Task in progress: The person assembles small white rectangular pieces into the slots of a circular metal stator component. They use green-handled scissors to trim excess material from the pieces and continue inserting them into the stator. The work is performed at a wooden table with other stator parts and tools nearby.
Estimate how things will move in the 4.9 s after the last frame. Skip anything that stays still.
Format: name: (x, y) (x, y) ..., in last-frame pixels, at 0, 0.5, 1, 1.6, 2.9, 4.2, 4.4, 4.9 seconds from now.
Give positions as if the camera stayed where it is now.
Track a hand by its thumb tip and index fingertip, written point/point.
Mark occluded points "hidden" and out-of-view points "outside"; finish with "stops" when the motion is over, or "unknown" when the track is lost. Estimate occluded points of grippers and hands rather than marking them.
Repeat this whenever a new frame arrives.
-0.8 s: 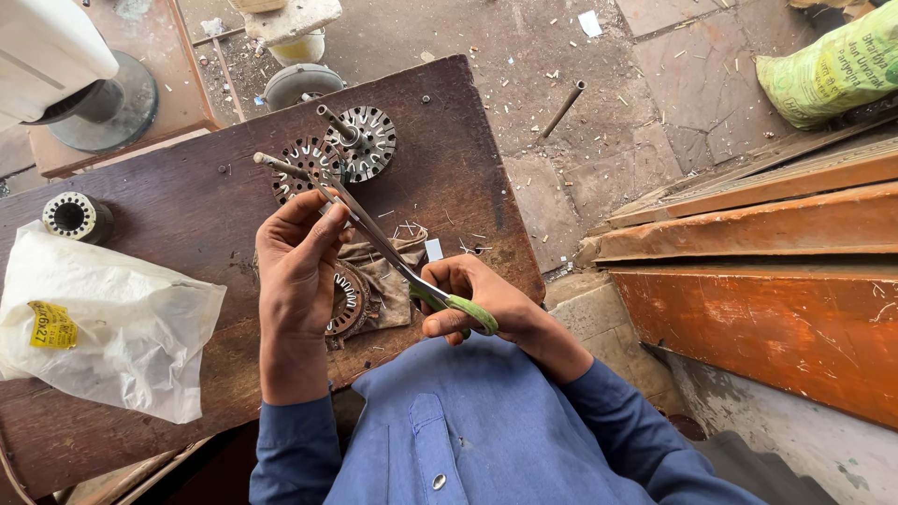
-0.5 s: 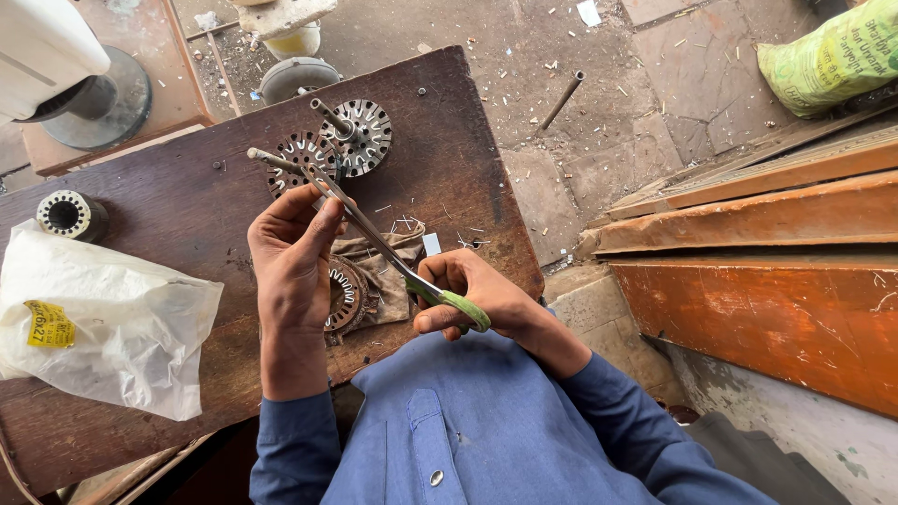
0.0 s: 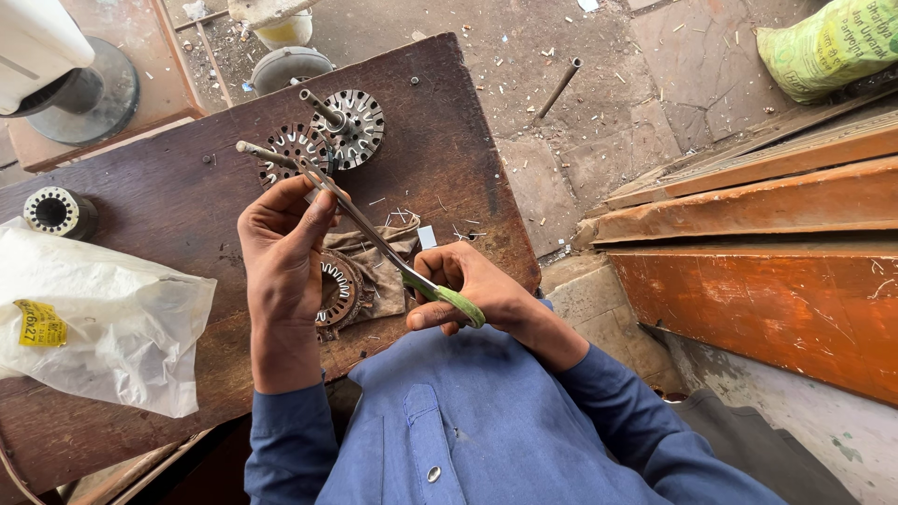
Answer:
green-handled scissors: (401, 267) (401, 266) (428, 242) (469, 176) (503, 175) (500, 183) (496, 183) (488, 183)
small white rectangular piece: (317, 191) (315, 193) (323, 194) (430, 228) (432, 231) (407, 153) stops
left hand: (328, 198)/(322, 178) (327, 196)/(324, 177) (315, 193)/(315, 179) (426, 235)/(425, 217) (414, 239)/(415, 228) (434, 252)/(431, 243) (431, 248)/(429, 240) (423, 234)/(425, 224)
right hand: (411, 323)/(429, 301) (409, 323)/(430, 300) (447, 299)/(435, 285) (465, 202)/(450, 208) (487, 190)/(481, 200) (489, 198)/(483, 209) (486, 200)/(481, 210) (477, 208)/(472, 216)

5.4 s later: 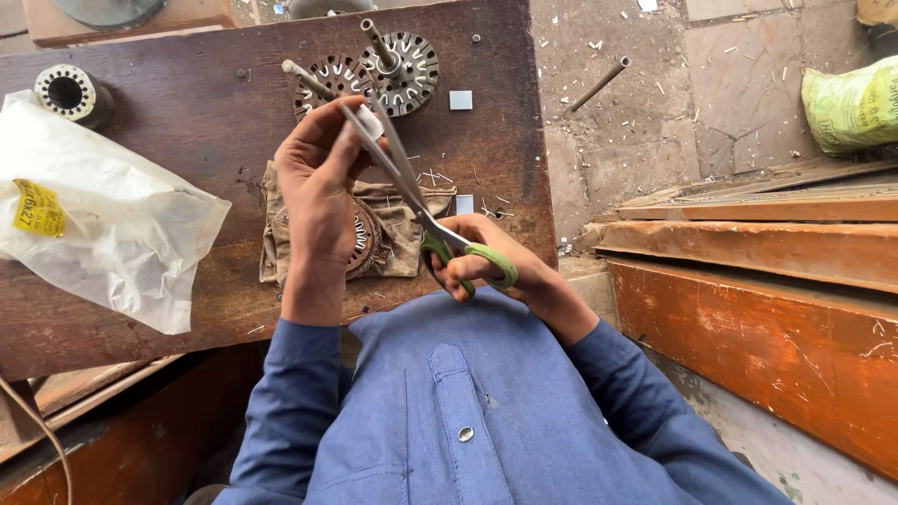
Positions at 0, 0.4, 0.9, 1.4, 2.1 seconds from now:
left hand: (355, 123)/(357, 99) (361, 122)/(357, 102) (371, 134)/(363, 114) (375, 140)/(367, 117) (374, 141)/(366, 120)

